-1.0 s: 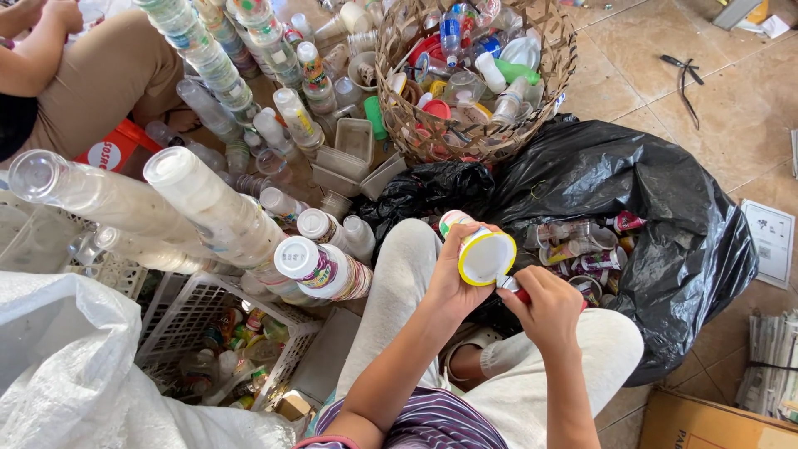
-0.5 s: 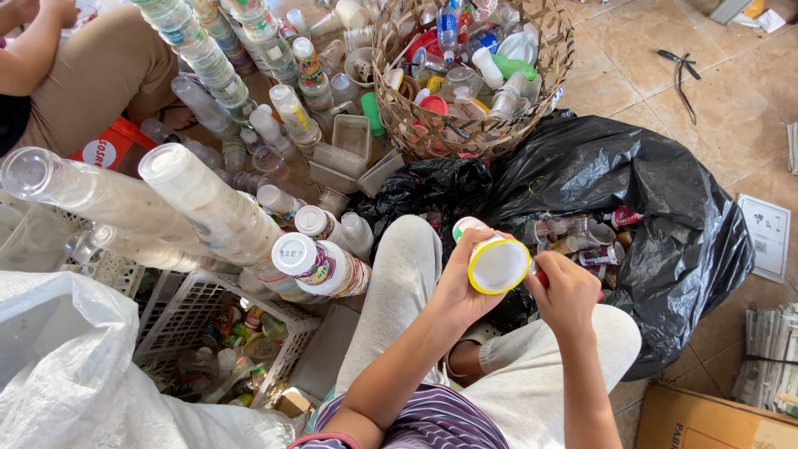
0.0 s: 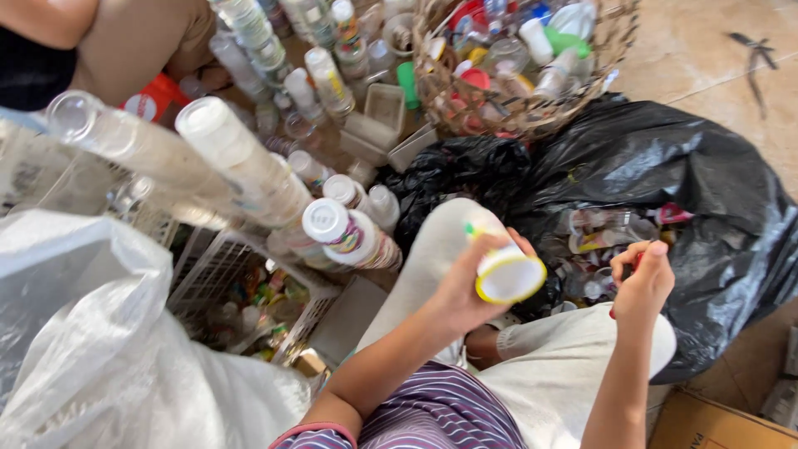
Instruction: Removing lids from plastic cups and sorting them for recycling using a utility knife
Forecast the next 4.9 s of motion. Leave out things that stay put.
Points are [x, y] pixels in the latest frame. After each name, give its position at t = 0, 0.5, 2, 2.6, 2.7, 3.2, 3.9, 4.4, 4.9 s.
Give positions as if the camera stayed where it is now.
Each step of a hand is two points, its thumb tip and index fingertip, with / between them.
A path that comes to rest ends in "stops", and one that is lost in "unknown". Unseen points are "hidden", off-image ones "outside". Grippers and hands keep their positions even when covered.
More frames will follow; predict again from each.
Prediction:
white plastic cup with yellow rim: [504, 269] [474, 293] [487, 219] [531, 275] [535, 287] [552, 259] [537, 245] [344, 192] [359, 219]
red utility knife: [627, 282] [555, 297] [535, 270] [574, 328] [578, 338] [574, 328] [621, 303] [560, 282] [376, 207]
stack of printed white plastic cups: [357, 239] [357, 239] [357, 239] [357, 239] [357, 239] [357, 239] [357, 239] [357, 239] [369, 262]
left hand: [497, 240]/[507, 230] [475, 281]/[483, 263] [478, 199]/[492, 191] [522, 267]/[540, 253] [523, 282]/[537, 256] [549, 228]/[555, 218] [543, 227]/[535, 211] [367, 195]/[334, 176] [388, 220]/[365, 203]
right hand: [659, 246]/[626, 260] [600, 251]/[564, 272] [522, 276]/[552, 222] [557, 328]/[590, 279] [561, 337]/[593, 289] [553, 323]/[615, 276] [602, 295]/[674, 257] [560, 280]/[613, 214] [332, 242]/[330, 194]

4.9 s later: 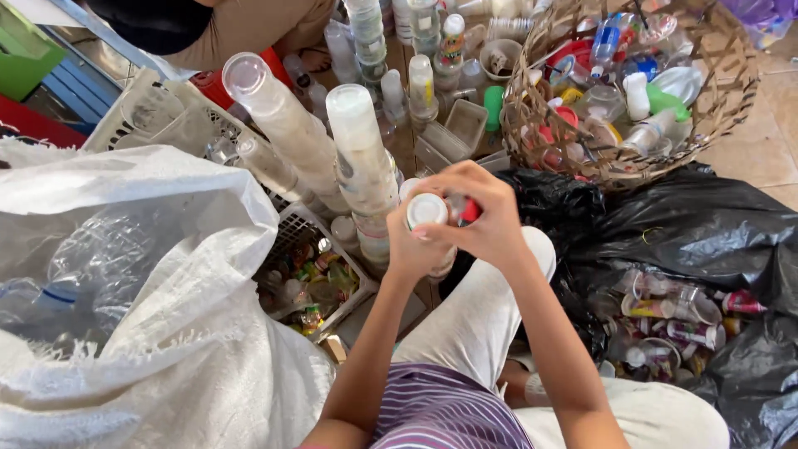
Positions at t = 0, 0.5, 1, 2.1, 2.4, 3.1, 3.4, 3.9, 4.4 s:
white plastic cup with yellow rim: [426, 215] [423, 230] [448, 232] [452, 233] [451, 233] [438, 246] [438, 244] [410, 220] [410, 220]
red utility knife: [466, 210] [465, 226] [486, 223] [493, 236] [490, 239] [484, 243] [485, 248] [703, 352] [724, 423]
stack of printed white plastic cups: [436, 259] [442, 256] [448, 253] [440, 248] [441, 248] [429, 257] [431, 262] [426, 244] [426, 244]
left hand: [462, 223]/[443, 201] [460, 235]/[438, 232] [472, 272]/[457, 216] [467, 279]/[448, 218] [456, 266]/[446, 223] [453, 282]/[435, 220] [450, 296]/[431, 228] [425, 306]/[403, 239] [408, 296]/[389, 250]
right hand: [414, 233]/[425, 187] [410, 245]/[417, 213] [434, 240]/[438, 194] [438, 262]/[449, 198] [439, 254]/[445, 206] [437, 272]/[447, 202] [438, 274]/[450, 206] [719, 337]/[733, 302] [755, 405]/[759, 382]

